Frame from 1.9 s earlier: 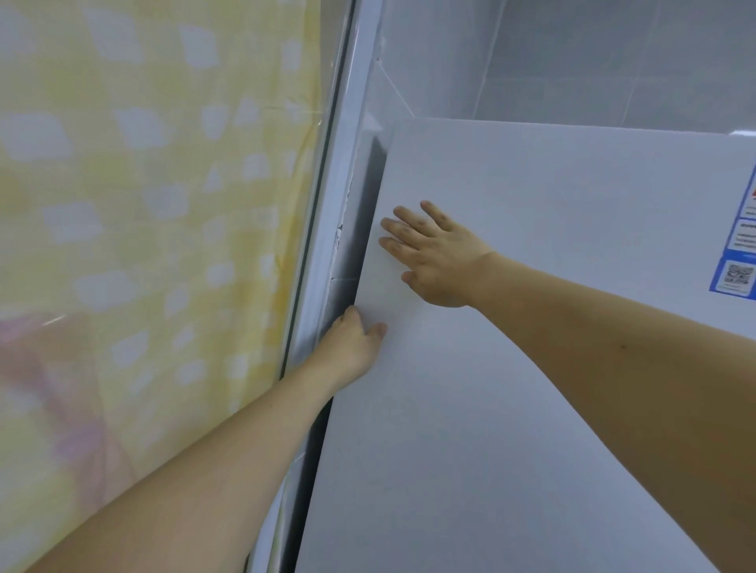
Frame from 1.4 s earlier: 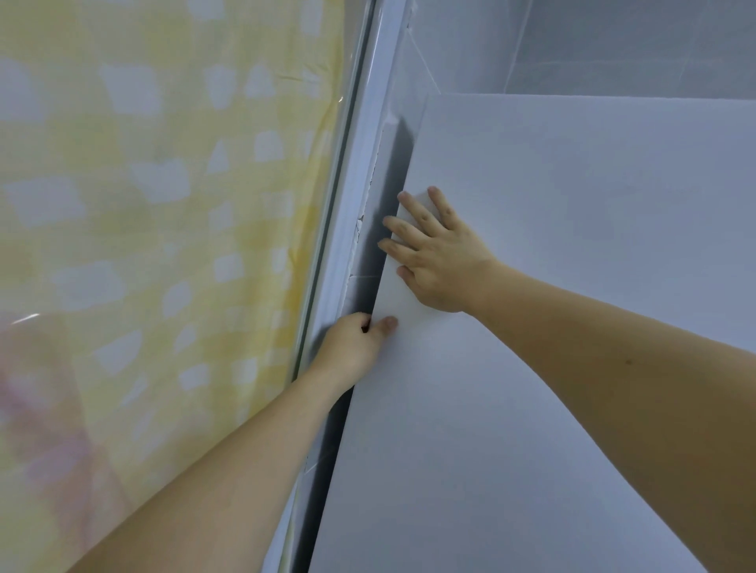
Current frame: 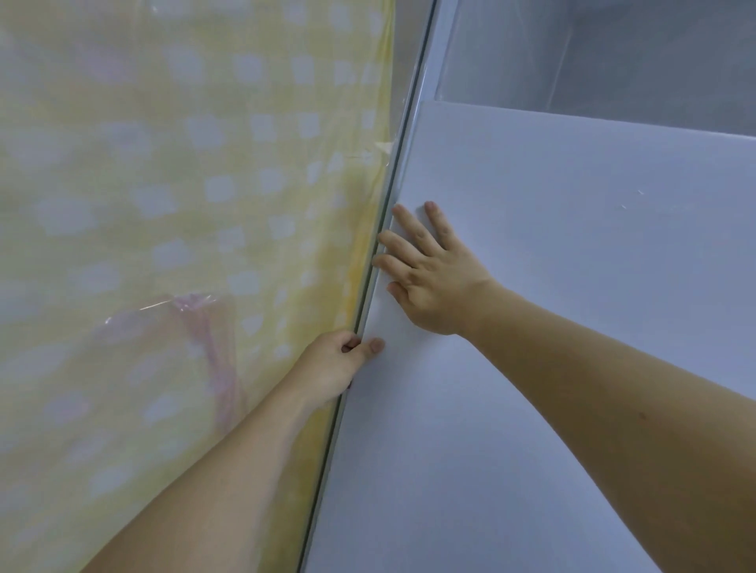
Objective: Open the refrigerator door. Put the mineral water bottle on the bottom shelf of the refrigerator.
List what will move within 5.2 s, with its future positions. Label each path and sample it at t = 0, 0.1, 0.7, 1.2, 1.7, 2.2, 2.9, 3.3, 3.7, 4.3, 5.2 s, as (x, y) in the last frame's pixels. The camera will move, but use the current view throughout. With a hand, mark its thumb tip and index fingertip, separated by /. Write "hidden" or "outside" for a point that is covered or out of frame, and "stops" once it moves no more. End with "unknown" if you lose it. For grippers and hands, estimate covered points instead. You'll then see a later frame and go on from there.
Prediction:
white refrigerator door: (567, 378) (581, 389) outside hidden hidden hidden hidden hidden hidden hidden hidden
left hand: (390, 334)/(363, 357) (389, 342)/(354, 365) (379, 414)/(316, 435) (420, 529)/(317, 543) unknown
right hand: (391, 276)/(386, 254) (389, 279)/(387, 257) (394, 297)/(383, 259) (439, 341)/(412, 269) unknown

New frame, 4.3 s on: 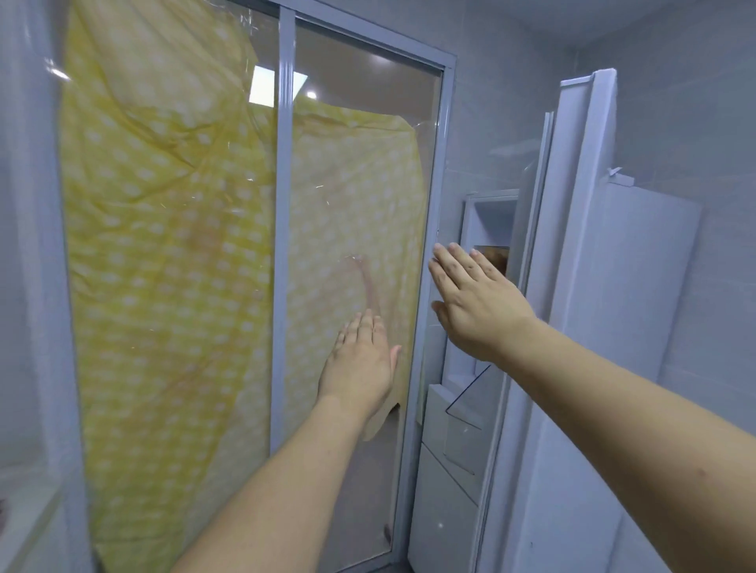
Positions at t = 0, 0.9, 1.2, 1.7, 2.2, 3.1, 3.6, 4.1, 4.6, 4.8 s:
left hand: (397, 340)/(376, 308) (208, 298)/(196, 278) (205, 285)/(194, 269) (162, 288)/(151, 275) (68, 294)/(50, 279) outside outside outside outside outside
right hand: (433, 291)/(433, 249) (252, 296)/(263, 275) (247, 291)/(257, 274) (187, 297)/(194, 281) (110, 299)/(108, 280) outside outside outside outside outside

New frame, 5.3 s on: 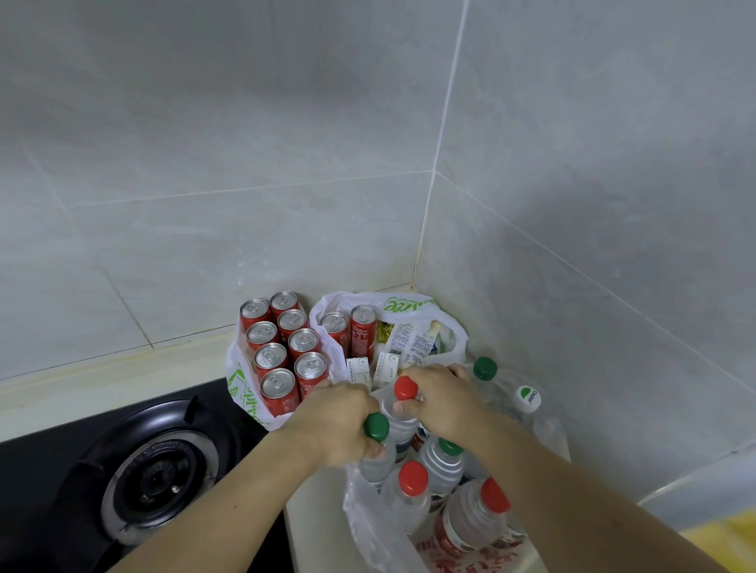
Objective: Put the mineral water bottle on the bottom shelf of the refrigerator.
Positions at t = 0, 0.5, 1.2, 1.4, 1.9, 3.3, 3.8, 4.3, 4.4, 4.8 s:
green-capped water bottle: (374, 456) (384, 377) (374, 259) (338, 260) (332, 266) hidden hidden hidden hidden hidden
red-capped water bottle: (402, 419) (433, 353) (548, 282) (523, 286) (488, 272) hidden hidden hidden hidden hidden
left hand: (384, 444)/(372, 421) (415, 321)/(390, 307) outside/(367, 36) outside/(356, 59) outside/(310, 57) unknown
right hand: (392, 394)/(400, 378) (421, 303)/(432, 298) outside/(539, 82) (518, 99)/(532, 118) (446, 110)/(444, 131) unknown

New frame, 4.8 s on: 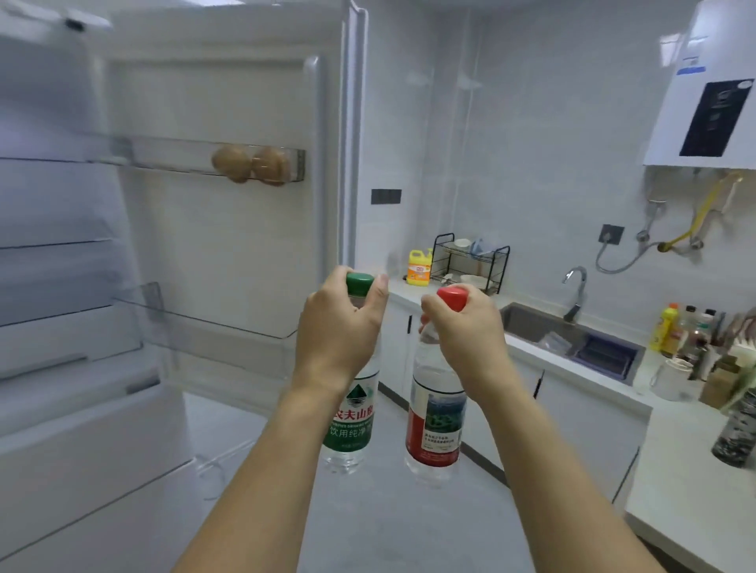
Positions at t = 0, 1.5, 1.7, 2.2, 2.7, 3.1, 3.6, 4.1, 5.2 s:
green-capped water bottle: (352, 383) outside outside outside outside outside outside outside outside
red-capped water bottle: (438, 393) (61, 337) (56, 318) (17, 297) outside outside outside outside outside
left hand: (386, 270)/(373, 292) outside outside outside outside outside outside outside outside
right hand: (423, 295)/(428, 297) (1, 247)/(6, 255) (2, 235)/(5, 240) outside outside outside outside outside outside

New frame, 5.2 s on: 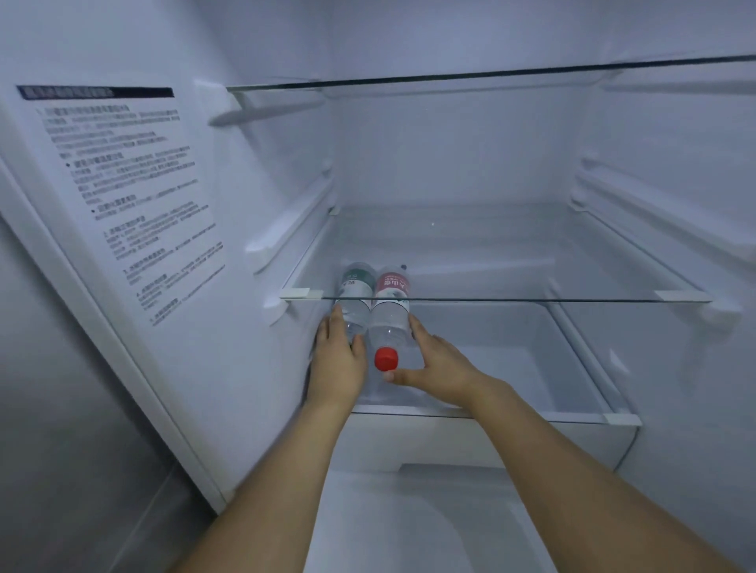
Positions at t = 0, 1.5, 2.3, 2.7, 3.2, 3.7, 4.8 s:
left hand: (355, 332)/(333, 301) (352, 336)/(326, 312) (329, 439)/(305, 402) (279, 541)/(249, 475) outside unknown
right hand: (377, 373)/(404, 305) (391, 375)/(418, 320) (404, 425)/(409, 372) (341, 475)/(347, 405) outside unknown

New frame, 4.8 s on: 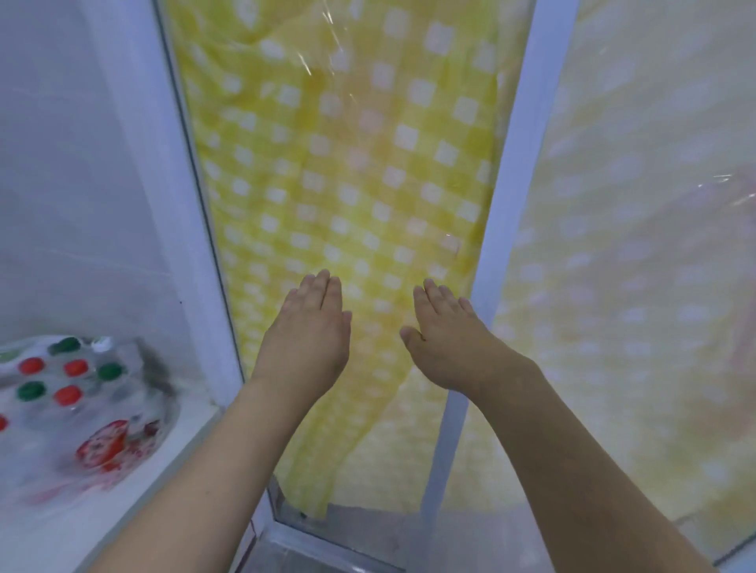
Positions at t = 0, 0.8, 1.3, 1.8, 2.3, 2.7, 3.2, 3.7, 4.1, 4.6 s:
red-capped water bottle: (5, 443) (5, 443) (5, 443) (5, 443) (2, 436) outside outside outside outside outside
red-capped water bottle: (33, 379) (33, 379) (33, 379) (33, 379) (35, 392) (33, 394) outside outside outside outside
left hand: (345, 306)/(332, 268) outside outside outside (4, 428)/outside outside outside outside outside outside
right hand: (404, 320)/(417, 281) (109, 333)/(121, 293) (53, 329)/(48, 303) (27, 358)/(24, 351) (23, 372)/(27, 366) (15, 378)/(29, 374) outside outside outside outside

